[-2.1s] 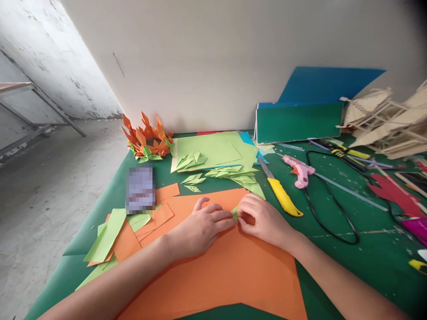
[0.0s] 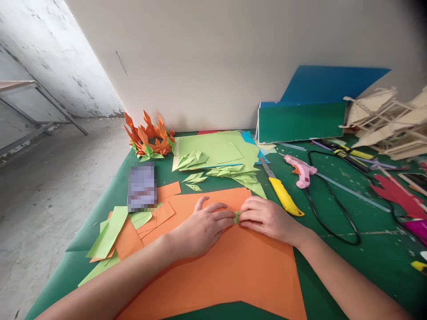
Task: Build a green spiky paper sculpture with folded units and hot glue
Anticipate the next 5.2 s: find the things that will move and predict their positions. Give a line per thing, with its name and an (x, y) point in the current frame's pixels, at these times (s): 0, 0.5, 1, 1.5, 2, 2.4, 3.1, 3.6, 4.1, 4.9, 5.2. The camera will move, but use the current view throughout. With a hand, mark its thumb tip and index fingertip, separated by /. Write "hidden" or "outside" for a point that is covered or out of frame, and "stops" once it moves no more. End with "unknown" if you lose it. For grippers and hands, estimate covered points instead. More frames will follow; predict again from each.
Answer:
left hand: (224, 227)/(237, 229) (214, 225)/(236, 225) (213, 224)/(233, 228) (217, 225)/(234, 230) (217, 224)/(233, 231) (214, 228)/(238, 227) (218, 228)/(236, 229) (219, 228)/(237, 230) stops

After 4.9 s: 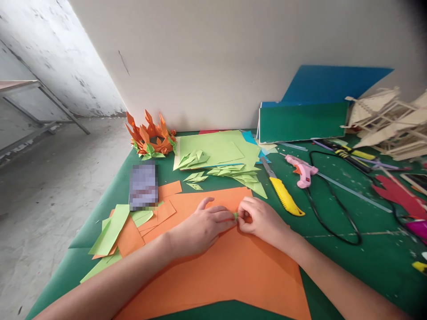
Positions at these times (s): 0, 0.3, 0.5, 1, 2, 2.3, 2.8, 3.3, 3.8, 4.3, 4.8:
small green folded paper unit: (236, 216) (236, 216) (237, 216) (238, 216) (240, 223) (240, 225) stops
left hand: (223, 227)/(239, 230) (223, 228)/(239, 229) (222, 227)/(239, 229) (221, 226)/(238, 228) (222, 234)/(237, 228) stops
right hand: (245, 218)/(246, 220) (246, 218)/(246, 220) (244, 218)/(244, 218) (246, 217)/(238, 216) (244, 216)/(245, 221) (246, 219)/(245, 224) (244, 221)/(245, 229) (244, 222)/(241, 228) (246, 223)/(242, 229) (245, 234)/(243, 232) (243, 215)/(244, 222)

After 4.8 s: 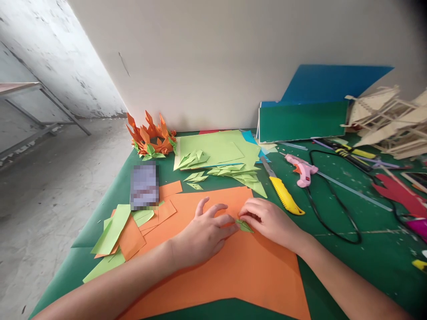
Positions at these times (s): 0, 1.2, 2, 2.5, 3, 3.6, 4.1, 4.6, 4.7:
small green folded paper unit: (243, 226) (243, 219) (240, 222) (242, 219) (242, 218) (239, 221) (238, 211) (236, 212) (233, 208)
left hand: (224, 233)/(240, 231) (240, 214)/(235, 216) (243, 215)/(236, 218) (243, 208)/(236, 217) (245, 209)/(236, 216) (240, 207)/(234, 218) (236, 202)/(233, 213) (237, 208)/(230, 215) (235, 205)/(229, 213)
right hand: (243, 214)/(244, 221) (243, 214)/(248, 218) (243, 208)/(246, 214) (244, 203)/(247, 211) (244, 201)/(246, 213) (238, 212)/(243, 219) (239, 205)/(243, 210) (236, 209)/(240, 212) (236, 207)/(238, 209)

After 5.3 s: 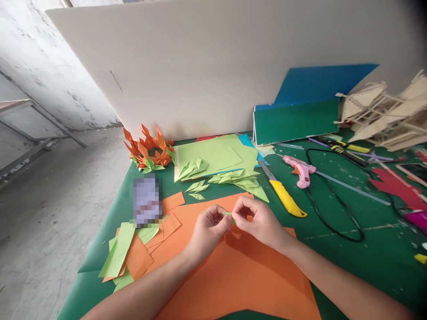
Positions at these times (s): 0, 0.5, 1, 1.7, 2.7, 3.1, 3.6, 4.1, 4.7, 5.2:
small green folded paper unit: (230, 217) (234, 220) (238, 221) (239, 220) (239, 216) (239, 216) (241, 216) (241, 218) (245, 222) (241, 220)
left hand: (233, 216)/(227, 221) (232, 214)/(231, 223) (237, 217)/(235, 223) (239, 216)/(237, 222) (238, 210)/(236, 219) (237, 210)/(236, 219) (238, 209)/(237, 219) (239, 213)/(234, 220) stops
right hand: (234, 217)/(239, 221) (240, 218)/(237, 223) (245, 222)/(242, 228) (247, 222)/(244, 230) (244, 215)/(247, 219) (243, 213)/(247, 219) (242, 211)/(248, 219) (242, 215)/(245, 218) (243, 219)/(247, 221) (242, 220)/(247, 221)

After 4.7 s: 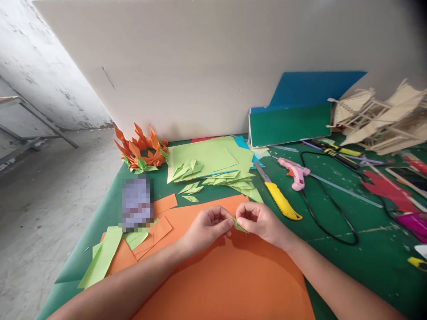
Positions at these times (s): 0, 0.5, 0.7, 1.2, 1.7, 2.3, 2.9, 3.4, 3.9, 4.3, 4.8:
small green folded paper unit: (239, 226) (235, 224) (233, 222) (234, 225) (234, 214) (234, 219) (229, 217) (230, 214) stops
left hand: (236, 220)/(231, 224) (234, 217)/(229, 225) (230, 216)/(227, 223) (232, 218)/(228, 227) (230, 210)/(227, 220) (233, 214)/(227, 224) (229, 217)/(225, 224) (229, 212)/(224, 220) (232, 211)/(227, 219) (230, 212)/(224, 222) (234, 212)/(225, 220)
right hand: (237, 222)/(241, 224) (236, 223)/(241, 224) (235, 221)/(239, 224) (237, 226)/(241, 226) (238, 213)/(238, 210) (238, 215)/(242, 213) (235, 220)/(233, 223) (237, 214)/(234, 220) (235, 214)/(232, 219) (235, 216)/(233, 221) (236, 216)/(235, 218)

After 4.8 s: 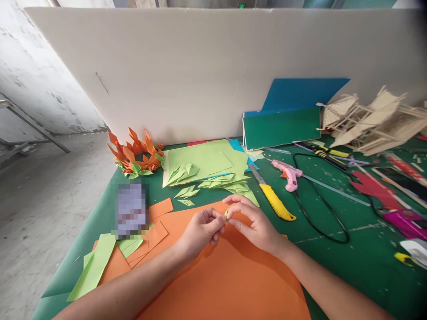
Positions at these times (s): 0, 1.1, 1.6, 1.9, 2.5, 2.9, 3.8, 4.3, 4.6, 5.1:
small green folded paper unit: (227, 214) (234, 212) (236, 210) (237, 210) (232, 210) (235, 212) (230, 207) (231, 210) (235, 216) (236, 218)
left hand: (229, 215)/(221, 223) (228, 219)/(224, 224) (227, 218)/(225, 222) (227, 215)/(227, 218) (227, 215)/(222, 221) (230, 215)/(226, 225) (227, 211)/(222, 220) (228, 215)/(222, 223) (228, 220)/(224, 228) (235, 228)/(226, 234)
right hand: (232, 218)/(231, 220) (232, 216)/(236, 201) (232, 213)/(237, 199) (234, 211)/(240, 199) (233, 214)/(237, 198) (236, 214)/(240, 200) (240, 203)/(230, 212) (239, 200)/(240, 216) (228, 223)/(229, 222) (232, 225)/(234, 226)

